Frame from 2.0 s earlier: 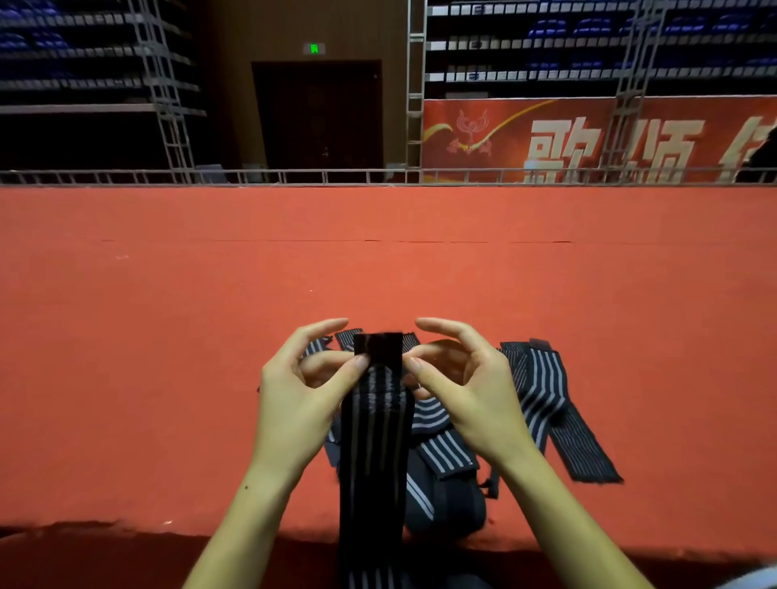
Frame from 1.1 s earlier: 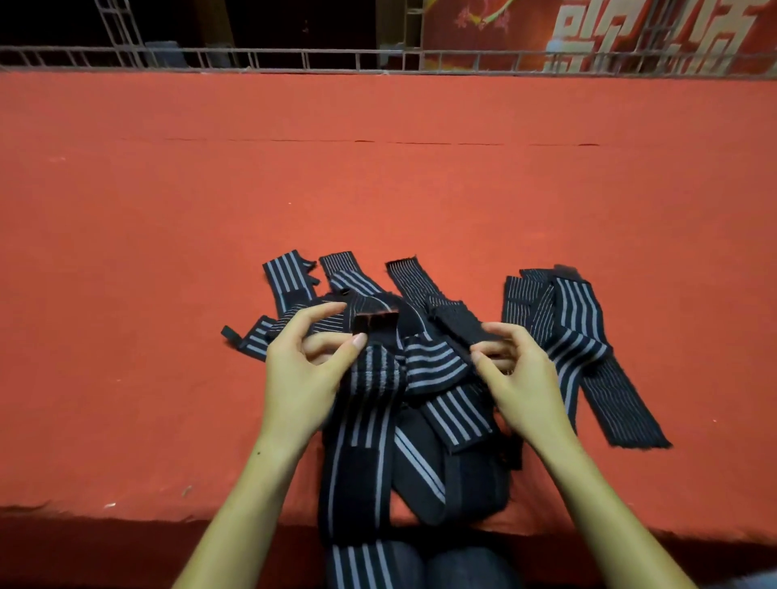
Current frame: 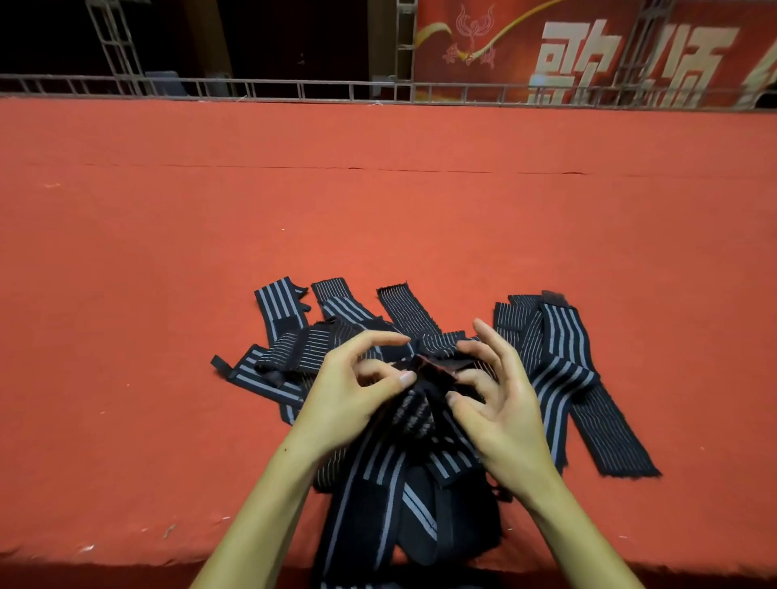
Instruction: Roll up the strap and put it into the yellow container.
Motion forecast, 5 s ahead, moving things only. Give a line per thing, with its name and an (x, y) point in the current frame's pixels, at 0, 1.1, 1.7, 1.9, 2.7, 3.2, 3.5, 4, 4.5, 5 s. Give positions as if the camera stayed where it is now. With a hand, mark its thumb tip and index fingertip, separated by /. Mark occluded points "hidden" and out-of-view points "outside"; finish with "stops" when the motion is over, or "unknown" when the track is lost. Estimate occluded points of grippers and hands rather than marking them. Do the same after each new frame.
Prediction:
black wrist strap with grey stripes: (370, 486) (350, 476) (363, 462) (373, 447) (439, 374) (462, 331) (490, 288) (541, 219) (555, 197) (545, 198)
black wrist strap with grey stripes: (447, 437) (510, 415) (427, 298) (442, 257) (499, 118) (416, 277) (431, 291) (462, 227) (457, 213) (467, 212)
black strap with thin pinstripes: (303, 350) (303, 350) hidden hidden (353, 377) (342, 345) (321, 382) (288, 427) stops
left hand: (412, 373)/(407, 339) (360, 373)/(355, 339) (369, 338)/(352, 304) (382, 302)/(360, 268) (379, 392)/(378, 328) (374, 338)/(365, 290) (350, 335)/(328, 285) (427, 316)/(422, 263) (398, 304)/(395, 265) (473, 208)/(434, 131)
right hand: (454, 397)/(475, 327) (494, 361)/(499, 329) (417, 330)/(425, 285) (415, 311)/(425, 286) (483, 173)/(491, 162) (530, 86)/(540, 76) (558, 16)/(568, 11) outside outside outside

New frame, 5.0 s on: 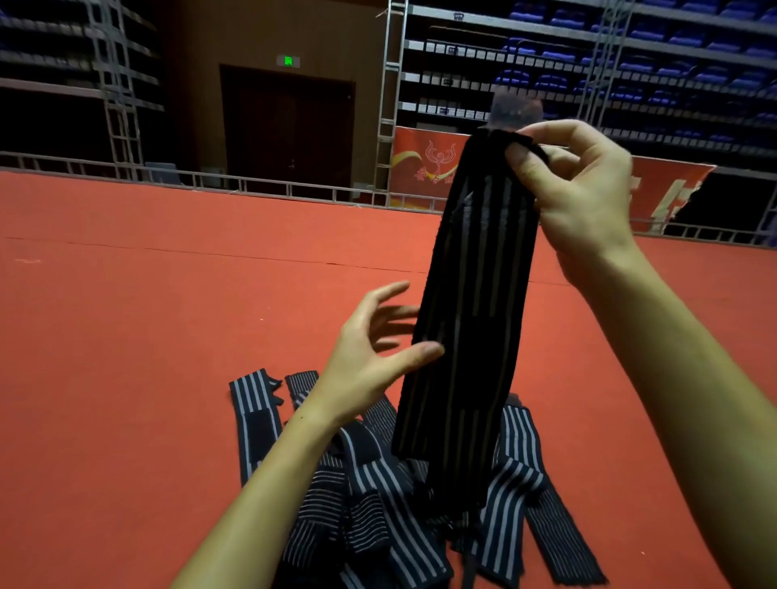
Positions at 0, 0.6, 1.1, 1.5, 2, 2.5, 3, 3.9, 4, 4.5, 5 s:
black wrist strap with grey stripes: (483, 340) (463, 380) (443, 356) (444, 379) (438, 389) (425, 379) (417, 386) (389, 358) (391, 359) (375, 400) (363, 372)
black wrist strap with grey stripes: (427, 352) (403, 385) (366, 360) (375, 383) (380, 394) (374, 376) (357, 396) (372, 447) (373, 448) (369, 497) (389, 450)
left hand: (433, 344)/(405, 282) (430, 216)/(418, 162) (372, 228)/(349, 166) (395, 264)/(388, 191) (408, 261)/(401, 208) (406, 254)/(374, 189) (393, 258)/(358, 215) (420, 313)/(384, 252) (407, 325)/(390, 257) (389, 339)/(409, 285) (354, 291)/(355, 241)
right hand: (507, 151)/(516, 143) (471, 198)/(472, 191) (499, 178)/(506, 172) (473, 196)/(487, 186) (457, 216)/(469, 208) (455, 246)/(474, 237) (421, 325)/(443, 283) (428, 318)/(423, 269) (429, 325)/(417, 271) (421, 303)/(433, 257) (391, 368)/(415, 312)

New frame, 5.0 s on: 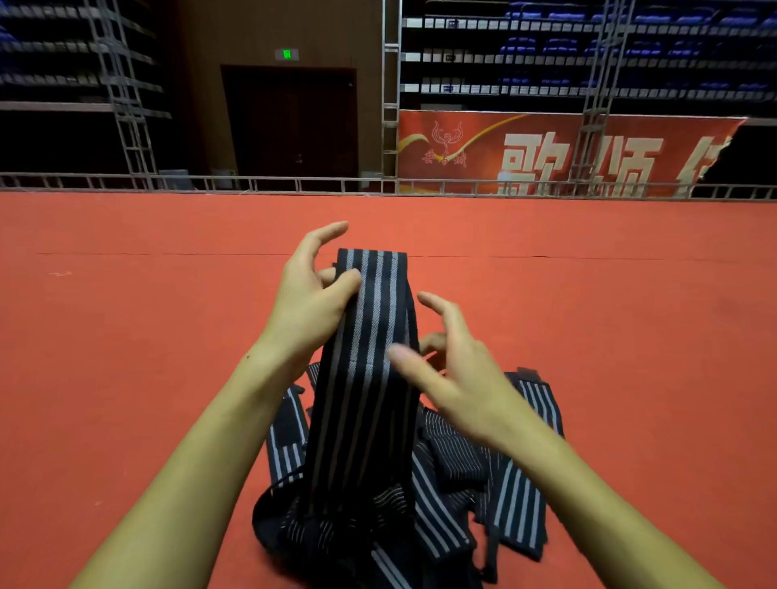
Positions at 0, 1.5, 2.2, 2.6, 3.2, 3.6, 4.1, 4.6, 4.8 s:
black wrist strap with grey stripes: (368, 352) (394, 354) (387, 389) (388, 385) (394, 393) (402, 411) (391, 407) (389, 418) (383, 445)
black wrist strap with grey stripes: (398, 425) (425, 360) (422, 389) (421, 397) (430, 394) (432, 425) (359, 408) (350, 425) (339, 462)
left hand: (354, 274)/(352, 225) (391, 314)/(360, 241) (372, 305)/(349, 286) (393, 322)/(345, 244) (369, 284)/(322, 223) (384, 297)/(352, 239) (382, 316)/(339, 245) (381, 341)/(344, 251) (378, 350)/(339, 256)
right hand: (393, 346)/(416, 290) (414, 301)/(441, 236) (402, 363)/(446, 278) (404, 356)/(458, 291) (395, 335)/(444, 262) (405, 342)/(444, 273) (402, 314)/(434, 258) (402, 316)/(433, 235) (401, 336)/(438, 232)

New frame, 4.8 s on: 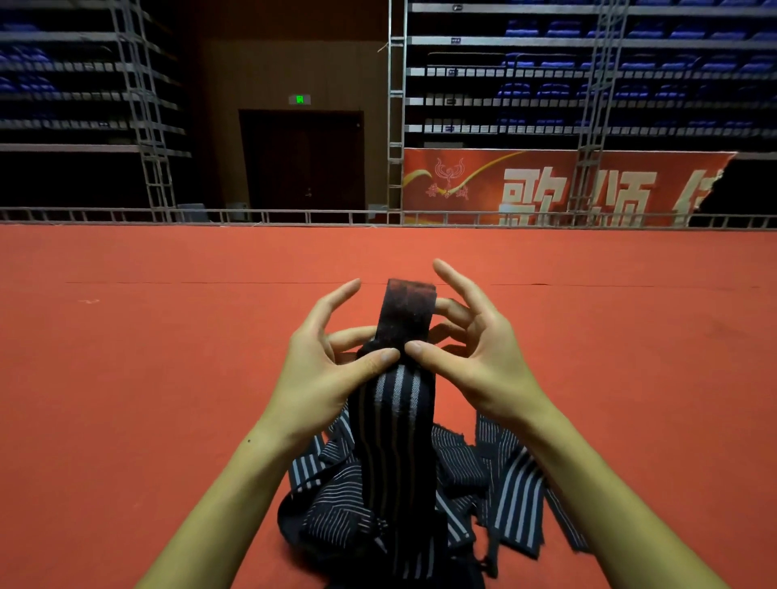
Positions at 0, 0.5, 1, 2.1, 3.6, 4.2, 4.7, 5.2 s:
black wrist strap with grey stripes: (397, 431) (401, 478) (394, 472) (397, 493) outside outside outside outside
black wrist strap with grey stripes: (367, 431) outside outside outside hidden hidden hidden hidden
left hand: (392, 355)/(362, 283) (352, 293)/(382, 315) (401, 349)/(401, 333) (399, 386)/(393, 348) outside outside outside outside
right hand: (411, 345)/(438, 264) (421, 350)/(456, 245) (431, 358)/(457, 263) (441, 389)/(425, 348) outside outside outside outside

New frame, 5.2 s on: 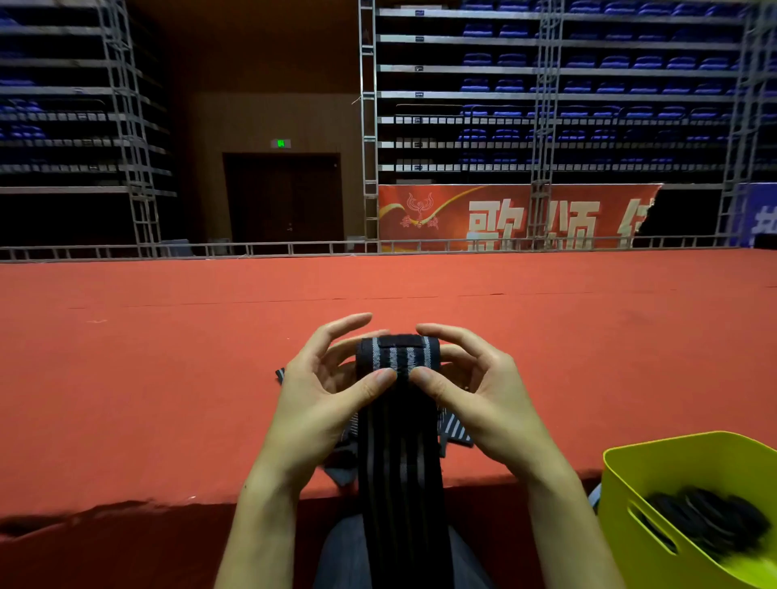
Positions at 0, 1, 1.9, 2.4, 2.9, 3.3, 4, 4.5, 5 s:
black wrist strap with grey stripes: (399, 407) (389, 400) (394, 390) (395, 393) (402, 382) (397, 379) (405, 368) (403, 371) (406, 378)
left hand: (389, 377)/(372, 323) (386, 371)/(377, 331) (384, 351)/(379, 327) (383, 377)/(376, 340) (383, 362)/(381, 326) (381, 377)/(373, 332) (384, 347)/(379, 333) (384, 372)/(376, 335) (388, 385)/(385, 345)
right hand: (414, 370)/(419, 328) (425, 366)/(421, 330) (423, 390)/(423, 346) (425, 365)/(416, 348) (423, 397)/(429, 340) (421, 374)/(431, 323) (424, 383)/(433, 327) (443, 388)/(430, 342) (422, 399)/(429, 342)

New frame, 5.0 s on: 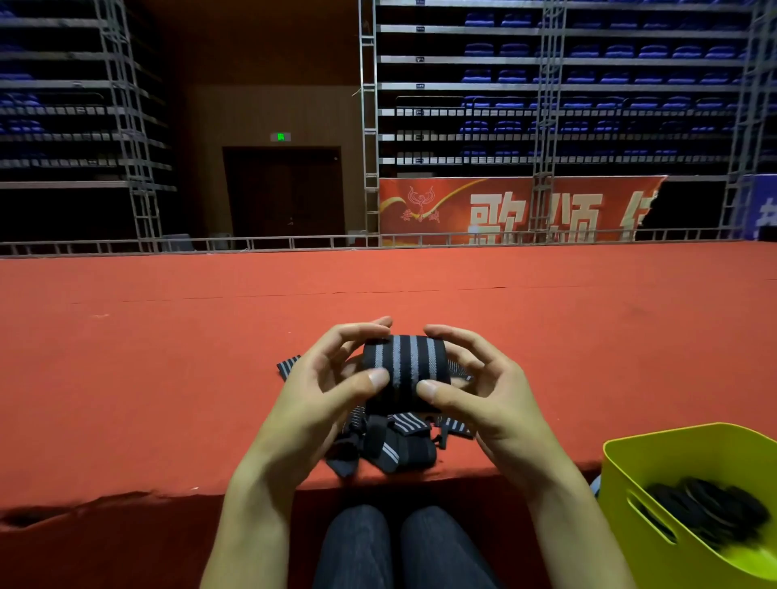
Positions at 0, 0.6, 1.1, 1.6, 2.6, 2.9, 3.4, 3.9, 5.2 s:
black wrist strap with grey stripes: (406, 370) (443, 376) (592, 371) (687, 428) (642, 510) (643, 503) (631, 461) (631, 461) hidden
left hand: (387, 377)/(385, 338) (433, 387)/(419, 352) (576, 387)/(565, 359) (677, 447)/(668, 414) (630, 472)/(623, 432) (623, 461)/(614, 427) (573, 411)/(567, 374) (434, 438)/(430, 391) outside
right hand: (421, 391)/(428, 334) (454, 398)/(463, 344) (600, 394)/(611, 348) (704, 456)/(697, 406) (636, 517)/(642, 489) (629, 511)/(646, 487) (588, 399)/(596, 374) (462, 435)/(463, 396) (439, 522)/(434, 480)

